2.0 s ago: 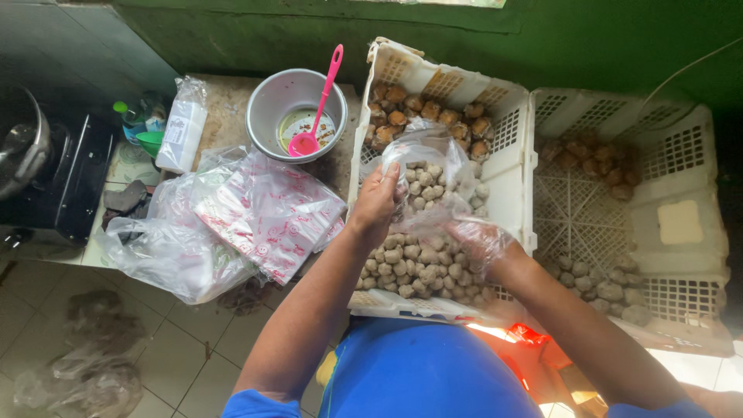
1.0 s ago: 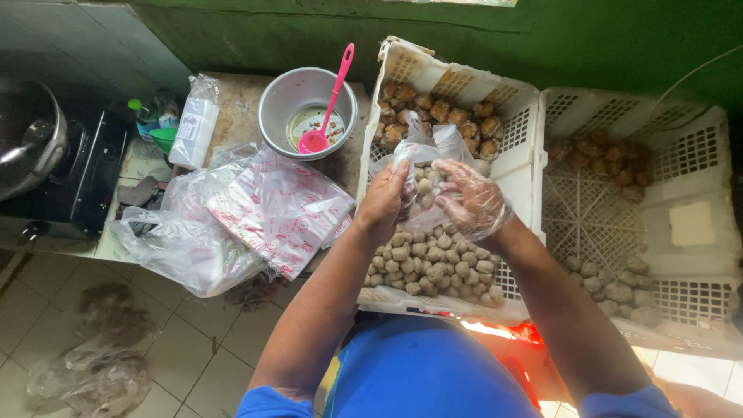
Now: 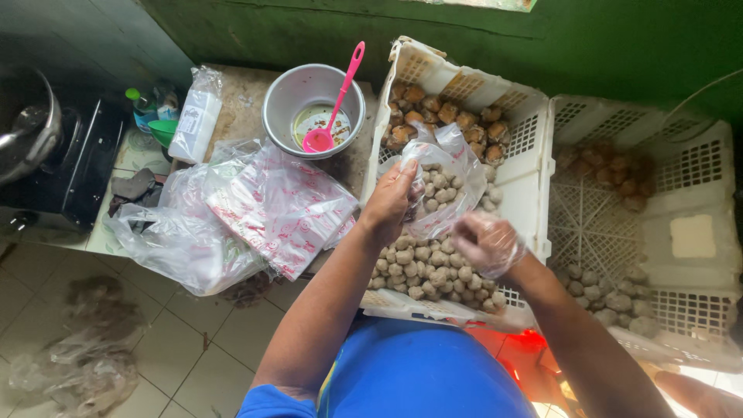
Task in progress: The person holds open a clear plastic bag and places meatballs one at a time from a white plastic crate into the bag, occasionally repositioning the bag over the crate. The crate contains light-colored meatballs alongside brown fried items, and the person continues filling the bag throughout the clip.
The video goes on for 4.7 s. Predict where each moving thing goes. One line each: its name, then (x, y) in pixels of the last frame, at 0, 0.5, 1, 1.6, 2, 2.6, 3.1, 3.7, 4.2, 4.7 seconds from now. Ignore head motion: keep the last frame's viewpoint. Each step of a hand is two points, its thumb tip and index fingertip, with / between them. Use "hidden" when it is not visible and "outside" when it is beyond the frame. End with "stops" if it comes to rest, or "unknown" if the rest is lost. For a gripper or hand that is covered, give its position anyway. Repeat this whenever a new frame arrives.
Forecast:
right hand: (445, 234)/(453, 235) (451, 212)/(447, 201) (442, 257)/(432, 248) (449, 260)/(449, 255) (445, 238)/(446, 235) (442, 218)/(442, 197) (448, 234)/(441, 222) (446, 219)/(434, 203) (473, 258)/(473, 259) (480, 262)/(483, 262)

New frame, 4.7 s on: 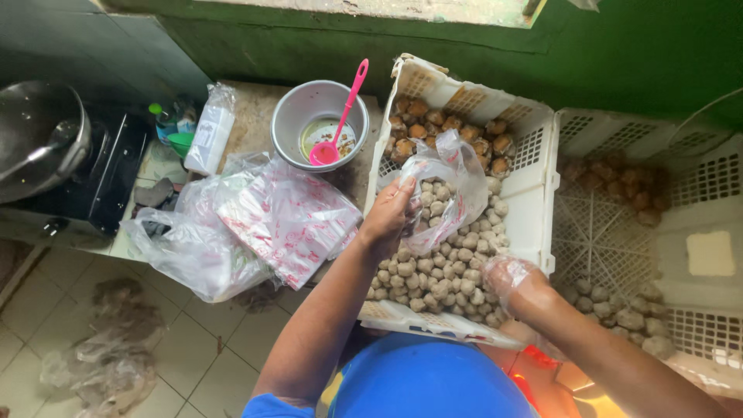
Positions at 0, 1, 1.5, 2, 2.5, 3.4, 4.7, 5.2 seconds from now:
left hand: (413, 182)/(426, 175) (425, 182)/(441, 170) (417, 181)/(434, 169) (416, 182)/(432, 168) (417, 182)/(434, 167) (420, 181)/(438, 167) (415, 188)/(435, 173) (415, 187)/(434, 173)
right hand: (487, 275)/(490, 275) (490, 246)/(492, 248) (469, 206)/(467, 203) (487, 260)/(488, 253) (483, 239)/(486, 234) (468, 208)/(471, 201) (469, 252)/(455, 251) (507, 219)/(511, 214)

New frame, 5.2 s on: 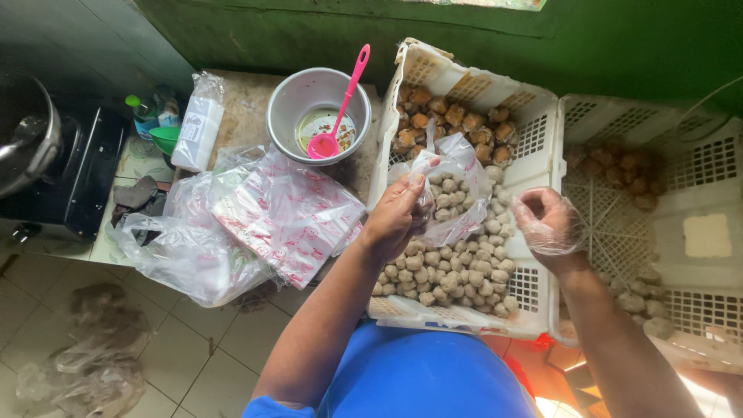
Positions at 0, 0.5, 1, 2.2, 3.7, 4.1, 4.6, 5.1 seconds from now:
right hand: (510, 208)/(513, 203) (481, 274)/(475, 261) (461, 275)/(457, 269) (471, 249)/(463, 247) (451, 237)/(445, 236) (481, 240)/(484, 238) (473, 273)/(467, 263) (435, 293)/(428, 280)

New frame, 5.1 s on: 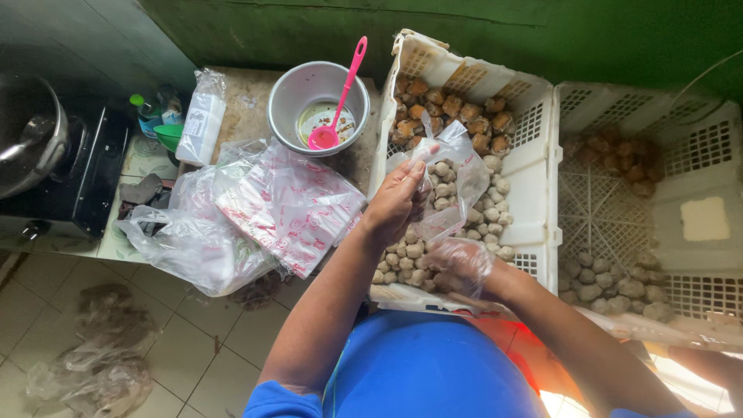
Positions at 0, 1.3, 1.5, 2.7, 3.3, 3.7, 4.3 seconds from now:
right hand: (435, 282)/(429, 269) (478, 229)/(483, 236) (468, 230)/(466, 232) (475, 182)/(475, 172) (468, 266)/(464, 259) (430, 256)/(430, 252) (452, 283)/(442, 279)

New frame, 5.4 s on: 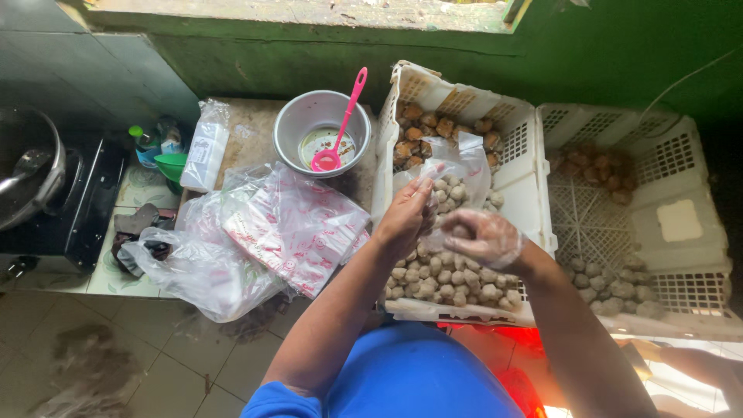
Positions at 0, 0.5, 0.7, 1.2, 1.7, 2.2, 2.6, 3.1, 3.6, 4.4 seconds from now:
clear plastic bag of meatballs: (453, 186) (449, 197) (447, 197) (447, 196) (438, 195) (444, 198) (447, 195) (456, 188) (452, 196) (450, 198)
right hand: (451, 244)/(448, 233) (439, 255)/(426, 251) (452, 292)/(448, 286) (435, 280)/(428, 275) (452, 221)/(449, 198) (426, 282)/(409, 276) (419, 294)/(418, 289) (462, 187)/(464, 173) (419, 255)/(412, 254) (492, 208)/(488, 199)

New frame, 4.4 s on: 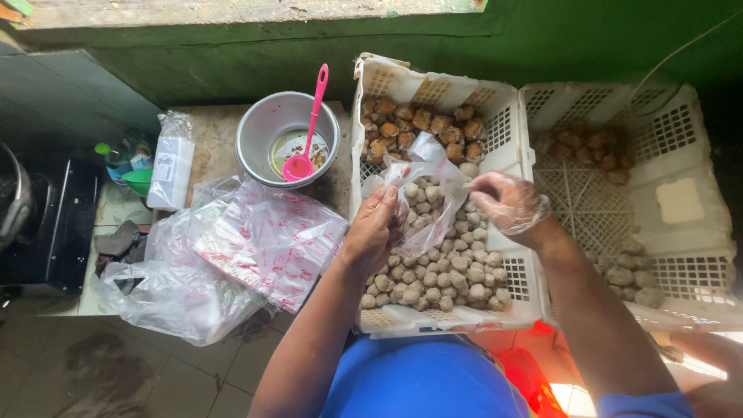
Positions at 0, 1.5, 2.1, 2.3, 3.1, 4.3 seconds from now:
right hand: (476, 201)/(472, 190) (458, 225)/(459, 220) (433, 207)/(425, 193) (472, 183)/(475, 185) (449, 241)/(447, 235) (430, 211)/(418, 194)

